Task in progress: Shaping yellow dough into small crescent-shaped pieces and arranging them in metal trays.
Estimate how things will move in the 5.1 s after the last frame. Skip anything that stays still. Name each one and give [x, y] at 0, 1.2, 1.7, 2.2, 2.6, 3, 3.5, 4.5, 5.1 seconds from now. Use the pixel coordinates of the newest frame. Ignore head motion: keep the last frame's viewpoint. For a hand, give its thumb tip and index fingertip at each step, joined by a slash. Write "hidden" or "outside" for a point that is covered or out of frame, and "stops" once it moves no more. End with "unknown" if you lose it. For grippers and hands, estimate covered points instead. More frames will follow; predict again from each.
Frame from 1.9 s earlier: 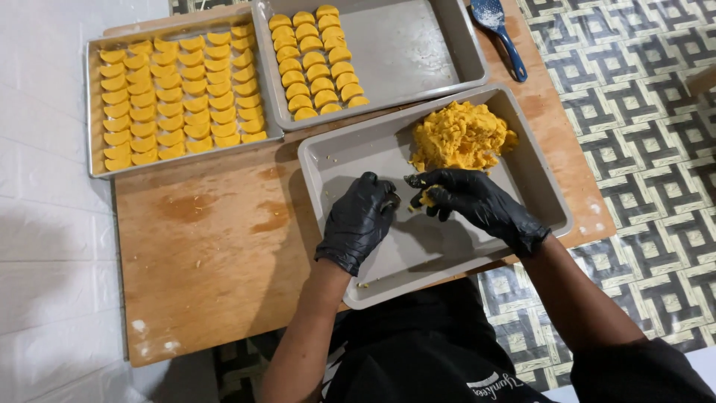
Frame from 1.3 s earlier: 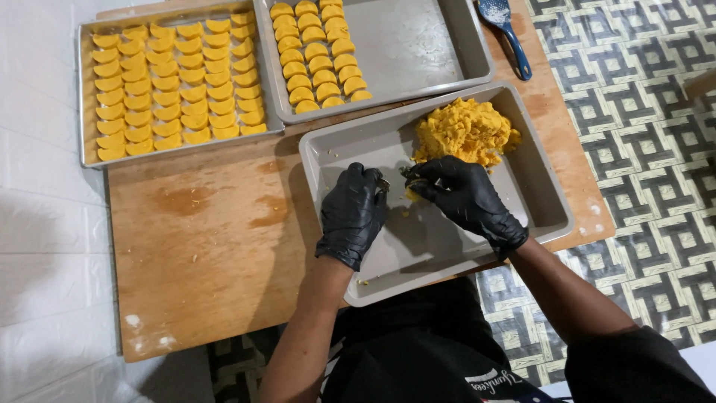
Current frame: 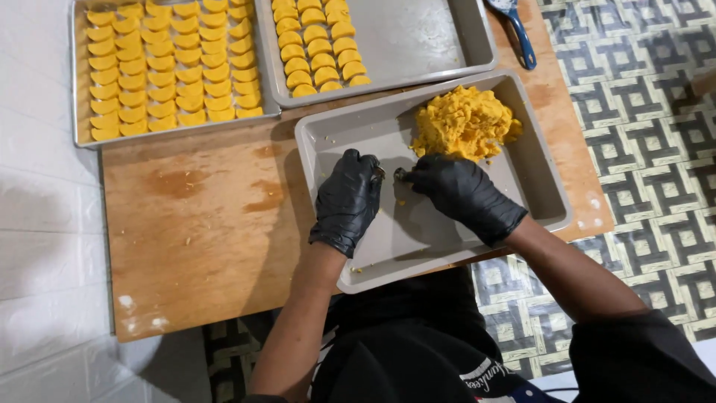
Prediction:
metal crescent cutter: [378, 174] [396, 185] [398, 184] [394, 185] [391, 187] [388, 187] [396, 190] [404, 185] [384, 186]
small yellow dough piece: hidden [416, 184] [413, 179] [407, 182] [403, 184] [392, 186] [396, 187] [406, 187] [388, 186]
left hand: [377, 177]/[373, 160] [400, 193]/[396, 170] [400, 193]/[397, 171] [397, 193]/[389, 188] [397, 190]/[392, 183] [395, 193]/[389, 186] [401, 197]/[393, 174] [397, 196]/[396, 181] [378, 194]/[375, 169]
right hand: [412, 186]/[409, 180] [413, 189]/[412, 170] [410, 184]/[408, 170] [392, 187]/[393, 178] [398, 196]/[394, 179] [391, 188]/[395, 186] [407, 181]/[405, 177] [409, 173]/[413, 162] [392, 190]/[397, 187]

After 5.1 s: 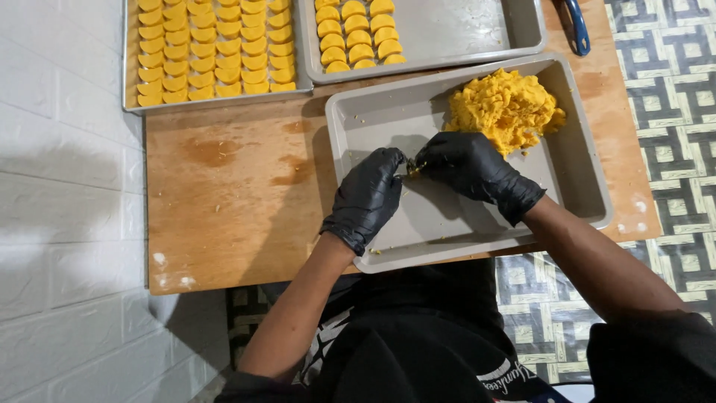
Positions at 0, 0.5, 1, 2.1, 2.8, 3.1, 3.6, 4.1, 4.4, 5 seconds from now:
metal crescent cutter: [408, 169] [422, 171] [425, 174] hidden [431, 175] [427, 175] [427, 176] [423, 175] stops
small yellow dough piece: [413, 169] [424, 171] [429, 175] hidden [430, 173] [427, 175] [428, 175] [423, 174] stops
left hand: [402, 177]/[402, 151] [413, 178]/[411, 155] [414, 183]/[414, 164] [417, 194]/[412, 172] [437, 229]/[417, 161] [429, 224]/[417, 163] [422, 182]/[426, 158] [405, 180]/[404, 176] [412, 200]/[407, 200] [412, 196]/[410, 184]
right hand: [417, 172]/[422, 170] [435, 154]/[436, 146] [431, 167]/[433, 156] [422, 181]/[422, 166] [432, 178]/[432, 166] [440, 173]/[435, 160] [444, 157]/[433, 147] [437, 178]/[435, 171] [447, 185]/[450, 182] [436, 187]/[434, 185]

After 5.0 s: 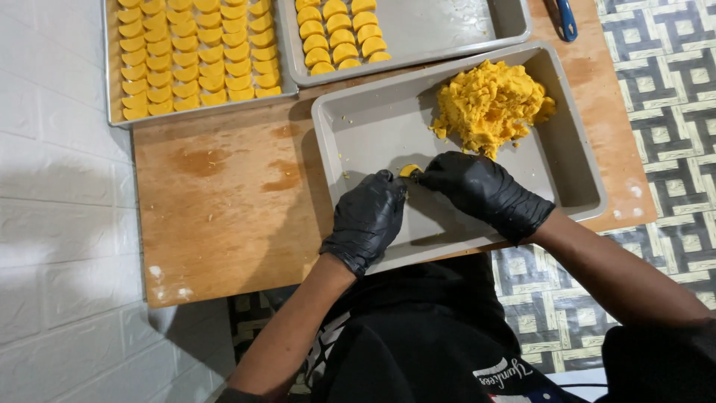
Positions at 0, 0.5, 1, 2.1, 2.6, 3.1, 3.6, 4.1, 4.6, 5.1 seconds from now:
left hand: [403, 194]/[400, 182] [412, 177]/[416, 157] [406, 184]/[401, 166] [402, 184]/[393, 163] [401, 180]/[391, 157] [402, 184]/[395, 160] [408, 182]/[408, 153] [419, 213]/[413, 150] [423, 217]/[418, 158] [412, 191]/[377, 137]
right hand: [425, 184]/[423, 182] [441, 164]/[438, 162] [427, 174]/[413, 162] [431, 186]/[408, 160] [401, 183]/[392, 151] [448, 193]/[421, 181] [414, 194]/[409, 155] [432, 193]/[426, 168] [435, 187]/[422, 140] [432, 206]/[413, 158]

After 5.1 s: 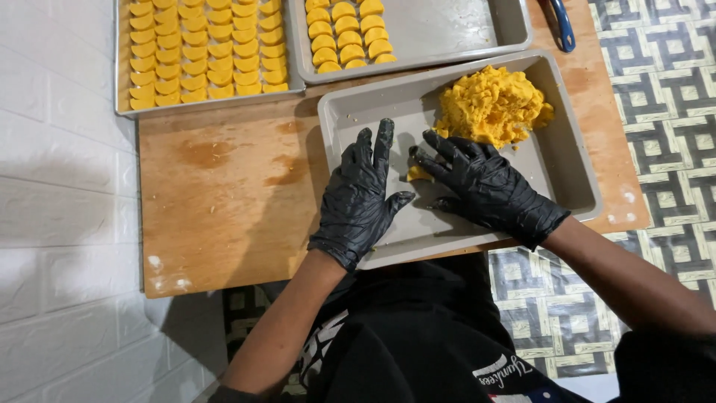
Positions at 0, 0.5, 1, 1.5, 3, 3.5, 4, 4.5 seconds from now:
metal crescent cutter: [417, 174] [417, 174] [417, 174] [419, 174] [421, 172] [415, 166] [363, 120] [363, 120]
left hand: [415, 188]/[383, 133] [405, 194]/[380, 140] [400, 196]/[383, 149] [407, 183]/[406, 161] [409, 181]/[414, 168] [405, 177]/[410, 159] [360, 159]/[352, 134] [370, 166]/[372, 142]
right hand: [434, 203]/[417, 155] [417, 209]/[402, 166] [425, 211]/[413, 155] [419, 185]/[424, 169] [425, 180]/[429, 171] [427, 168]/[427, 158] [413, 181]/[413, 160] [411, 182]/[408, 161]

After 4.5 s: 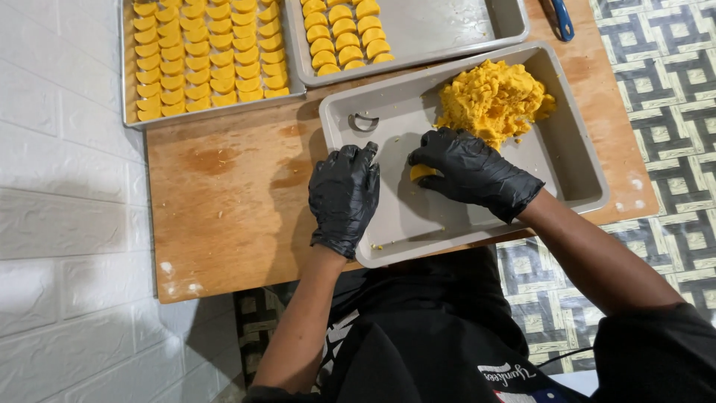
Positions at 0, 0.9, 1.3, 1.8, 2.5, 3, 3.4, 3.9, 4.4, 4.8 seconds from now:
small yellow dough piece: [422, 171] [421, 160] [408, 24] [403, 39] [411, 48] stops
left hand: [373, 166]/[374, 142] [376, 165]/[375, 144] [367, 157]/[372, 148] [369, 147]/[372, 134] [369, 132]/[367, 121] [365, 135]/[374, 119] [378, 128]/[379, 116] [377, 129]/[377, 114] [375, 130]/[372, 118] [373, 130]/[367, 110]
right hand: [414, 181]/[411, 160] [418, 171]/[412, 149] [409, 28]/[406, 24] [406, 41]/[398, 39] [417, 73]/[412, 58] [461, 139]/[456, 125] [492, 156]/[482, 145] [439, 166]/[432, 160] [405, 189]/[409, 185] [378, 132]/[379, 131]

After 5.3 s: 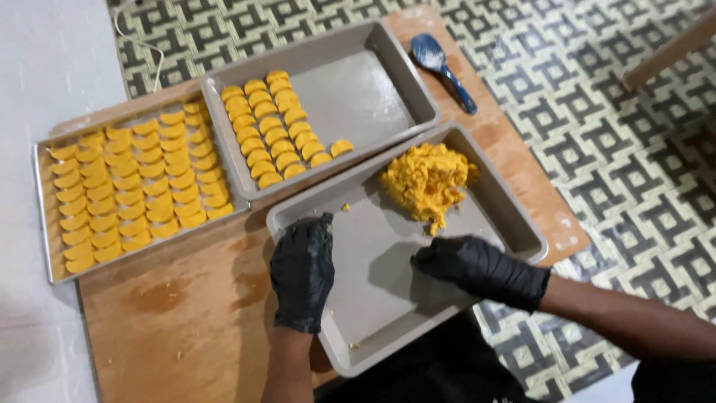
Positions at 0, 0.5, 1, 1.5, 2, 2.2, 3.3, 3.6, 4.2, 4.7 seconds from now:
metal crescent cutter: hidden hidden hidden hidden [383, 238] [381, 241] [367, 253] [369, 253] stops
small yellow dough piece: hidden hidden hidden hidden [405, 226] [379, 227] [369, 251] stops
left hand: [324, 232]/[328, 218] [379, 247]/[393, 229] [398, 255]/[399, 243] [374, 265]/[358, 247] [379, 250]/[376, 237] [375, 260]/[371, 243] [366, 262]/[352, 234] [374, 255]/[359, 229] [376, 257]/[361, 231] [378, 261]/[370, 246]
right hand: [437, 274]/[413, 265] [431, 239]/[433, 215] [453, 238]/[451, 237] [336, 211]/[332, 206] [401, 232]/[394, 218] [384, 227]/[376, 216] [370, 248]/[365, 239] [363, 264]/[358, 252] [374, 263]/[371, 254] [378, 261]/[373, 247]

